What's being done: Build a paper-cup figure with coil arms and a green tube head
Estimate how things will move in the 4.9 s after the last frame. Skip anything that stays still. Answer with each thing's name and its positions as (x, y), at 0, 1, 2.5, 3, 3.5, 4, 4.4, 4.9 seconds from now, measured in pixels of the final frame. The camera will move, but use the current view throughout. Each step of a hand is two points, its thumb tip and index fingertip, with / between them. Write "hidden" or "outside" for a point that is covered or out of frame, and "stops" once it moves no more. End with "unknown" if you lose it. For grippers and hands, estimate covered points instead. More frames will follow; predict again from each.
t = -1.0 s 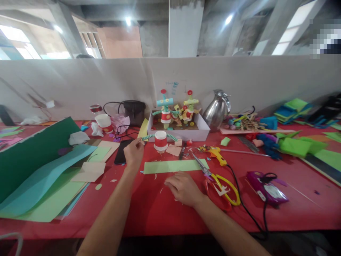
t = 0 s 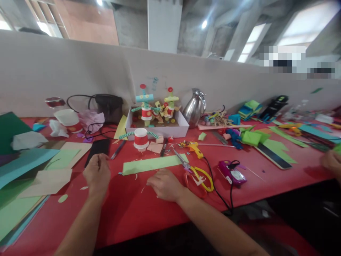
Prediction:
small peach paper piece: (48, 183) (48, 183) (21, 198) (123, 170) (130, 171) (126, 165) (129, 165) (123, 171)
left hand: (103, 156)/(108, 160) (123, 165)/(127, 163) (44, 189)/(49, 186) (138, 190)/(144, 179) (122, 167)/(121, 170) (124, 158)/(125, 161) (129, 160)/(129, 162) (124, 160)/(123, 171)
right hand: (150, 183)/(149, 185) (199, 179)/(195, 172) (186, 151)/(183, 151) (137, 166)/(137, 164) (142, 163)/(146, 163) (150, 153)/(152, 155) (138, 166)/(138, 166) (143, 160)/(148, 169)

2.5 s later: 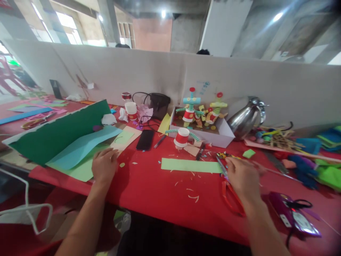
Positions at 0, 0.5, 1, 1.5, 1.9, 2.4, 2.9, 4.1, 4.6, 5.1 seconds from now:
small peach paper piece: (108, 152) (172, 157) (174, 161) (174, 157) (175, 160) (175, 160) (169, 157) (120, 159) stops
light blue paper sheet: (84, 147) (84, 147) (84, 147) (84, 147) (84, 147) (84, 147) (84, 147) hidden hidden (153, 163)
left hand: (116, 152)/(118, 150) (176, 178)/(184, 171) (167, 154)/(165, 156) (170, 148)/(168, 150) (173, 151)/(171, 152) (171, 149)/(167, 158) (163, 148)/(162, 154) unknown
right hand: (230, 161)/(225, 159) (180, 158)/(178, 156) (183, 157)/(185, 158) (192, 150)/(192, 152) (179, 158)/(178, 158) (185, 155)/(187, 164) (179, 158)/(180, 164) (177, 166)/(177, 169) (174, 167)/(169, 165) (169, 177)/(161, 175)

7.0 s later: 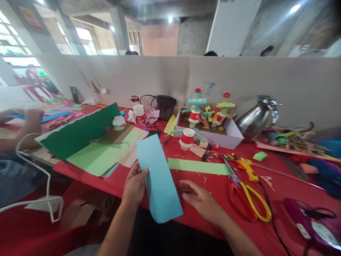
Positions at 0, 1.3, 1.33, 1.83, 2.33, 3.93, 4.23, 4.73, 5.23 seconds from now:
light blue paper sheet: (159, 179) (134, 151) (130, 147) (116, 143) (112, 138) stops
large peach paper sheet: (140, 136) (140, 136) (140, 136) (140, 136) (140, 136) (165, 194) (176, 197) (184, 197) (191, 214)
left hand: (148, 168)/(144, 160) (99, 165)/(101, 161) (95, 165)/(98, 160) (97, 171)/(101, 167) (89, 162)/(91, 160) (137, 202)/(118, 187) (150, 221)/(159, 210) (160, 222)/(169, 212) (171, 223)/(186, 213)
right hand: (187, 186)/(183, 176) (132, 147)/(128, 129) (128, 144)/(126, 126) (119, 150)/(116, 148) (103, 170)/(104, 173) (200, 242)/(196, 243) (213, 244)/(210, 245) (223, 239)/(222, 219) (237, 244)/(225, 241)

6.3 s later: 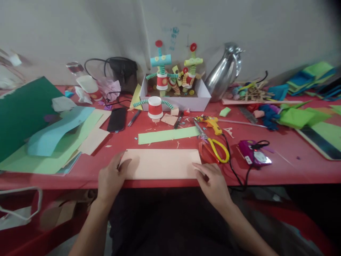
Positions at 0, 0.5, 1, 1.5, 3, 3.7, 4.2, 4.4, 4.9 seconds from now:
large peach paper sheet: (161, 164) (163, 162) (164, 164) (163, 163) (166, 162) (162, 158) (147, 122) (139, 127) (106, 132)
red and yellow scissors: (208, 141) (208, 141) (208, 141) (208, 141) (208, 141) (208, 138) (187, 142) (180, 137) (176, 176)
left hand: (128, 160)/(123, 153) (130, 155)/(124, 147) (129, 155)/(127, 151) (131, 156)/(131, 147) (156, 153)/(156, 145) (154, 147)/(154, 144) (145, 132)/(145, 135) (149, 142)/(138, 132) (113, 136)/(101, 135)
right hand: (198, 170)/(192, 165) (197, 168)/(193, 160) (196, 168)/(192, 160) (194, 177)/(168, 175) (223, 178)/(205, 172) (211, 150)/(210, 137) (181, 156)/(190, 140) (173, 153)/(182, 136) (203, 185)/(173, 205)

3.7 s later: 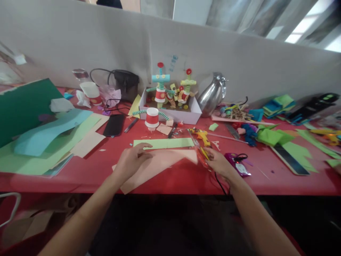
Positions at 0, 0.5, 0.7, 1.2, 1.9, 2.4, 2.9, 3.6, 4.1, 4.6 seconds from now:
large peach paper sheet: (156, 164) (145, 130) (138, 134) (105, 136) (104, 135) (108, 136) (110, 137) (114, 137) (122, 139) (124, 146)
red and yellow scissors: (199, 149) (180, 151) (173, 146) (163, 183) (160, 180) (158, 181) (158, 182) (159, 182) (160, 178) (158, 176)
left hand: (150, 153)/(149, 151) (143, 138)/(142, 142) (146, 147)/(137, 138) (112, 140)/(101, 138) (112, 140)/(99, 138) (116, 144)/(103, 139) (119, 145)/(104, 139) (121, 147)/(105, 138) (127, 151)/(110, 139) (130, 158)/(115, 147)
right hand: (200, 160)/(200, 148) (174, 162)/(182, 149) (166, 160)/(175, 145) (191, 188)/(164, 208) (181, 178)/(155, 183) (186, 175)/(153, 187) (188, 177)/(152, 189) (190, 177)/(155, 190) (189, 173)/(156, 185) (184, 172)/(157, 198)

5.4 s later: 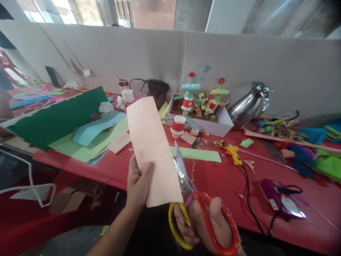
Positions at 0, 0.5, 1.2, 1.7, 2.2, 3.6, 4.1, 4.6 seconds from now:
large peach paper sheet: (153, 151) (154, 158) (158, 162) (159, 167) (159, 171) (161, 179) (161, 181) (163, 184)
left hand: (152, 162)/(144, 152) (154, 167)/(148, 157) (153, 151)/(154, 151) (157, 157)/(159, 160) (156, 160)/(158, 161) (155, 160)/(158, 159) (158, 163)/(160, 164) (158, 164)/(160, 162)
right hand: (220, 196)/(179, 209) (211, 197)/(181, 223) (204, 198)/(184, 226) (207, 195)/(182, 226) unknown

